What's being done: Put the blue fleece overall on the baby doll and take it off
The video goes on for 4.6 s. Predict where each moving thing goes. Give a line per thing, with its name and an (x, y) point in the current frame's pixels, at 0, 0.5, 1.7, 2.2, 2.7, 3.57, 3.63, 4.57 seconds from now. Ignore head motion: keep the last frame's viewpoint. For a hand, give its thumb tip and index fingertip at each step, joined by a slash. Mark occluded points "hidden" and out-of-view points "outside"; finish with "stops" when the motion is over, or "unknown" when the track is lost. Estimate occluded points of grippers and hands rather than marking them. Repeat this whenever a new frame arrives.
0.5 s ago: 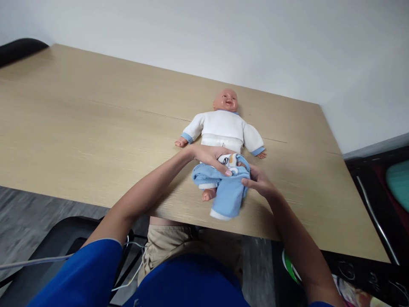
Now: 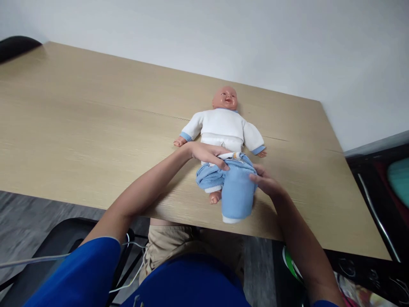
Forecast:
blue fleece overall: (231, 182) (229, 180) (229, 175) (229, 174) (233, 187) (234, 196) (234, 197) (229, 190)
left hand: (228, 178)/(233, 172) (231, 181)/(229, 177) (224, 186)/(231, 181) (232, 179)/(235, 176) (233, 186)/(239, 179) (232, 190)/(235, 176) (231, 190)/(235, 176) (231, 188)/(239, 169)
right hand: (246, 176)/(238, 174) (244, 178)/(237, 163) (251, 174)/(238, 177) (247, 167)/(242, 159) (238, 196)/(243, 192) (237, 202)/(240, 192) (237, 201)/(240, 192) (241, 192)/(242, 184)

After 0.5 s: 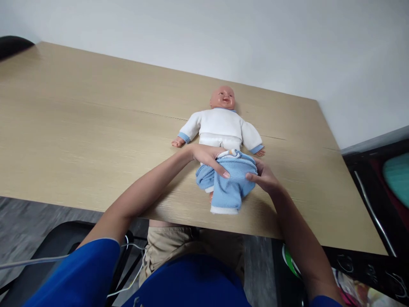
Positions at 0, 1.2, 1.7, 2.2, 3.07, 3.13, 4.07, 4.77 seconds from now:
blue fleece overall: (228, 179) (228, 174) (228, 173) (232, 186) (233, 196) (233, 196) (228, 190) (230, 175)
left hand: (230, 180)/(228, 177) (223, 186)/(230, 180) (231, 178)/(233, 175) (231, 186)/(238, 178) (231, 189)/(234, 176) (230, 189)/(234, 175) (230, 187)/(238, 168) (226, 180)/(232, 170)
right hand: (243, 177)/(236, 162) (249, 173)/(237, 176) (245, 166)/(241, 158) (237, 195)/(242, 191) (236, 202)/(239, 191) (236, 201)/(239, 192) (240, 191)/(241, 183) (239, 179)/(242, 172)

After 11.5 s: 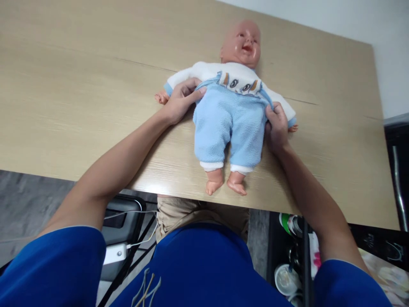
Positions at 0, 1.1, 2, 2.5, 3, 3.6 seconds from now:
left hand: (206, 85)/(201, 94) (207, 79)/(205, 94) (202, 78)/(196, 83) (199, 78)/(197, 83) (200, 80)/(196, 78) (195, 72)/(193, 77)
right hand: (266, 104)/(266, 114) (269, 100)/(258, 103) (264, 107)/(267, 115) (264, 97)/(265, 108) (209, 58)/(216, 60) (176, 73)/(184, 62)

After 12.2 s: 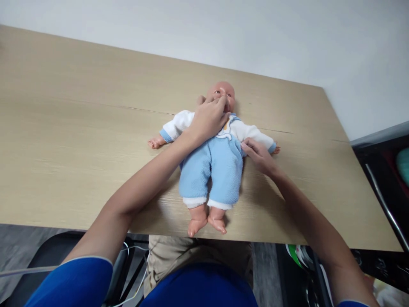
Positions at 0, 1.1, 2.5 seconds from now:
left hand: (230, 115)/(230, 105) (246, 133)/(241, 134) (250, 132)/(253, 124)
right hand: (238, 145)/(241, 152) (246, 139)/(247, 149) (258, 152)/(283, 130)

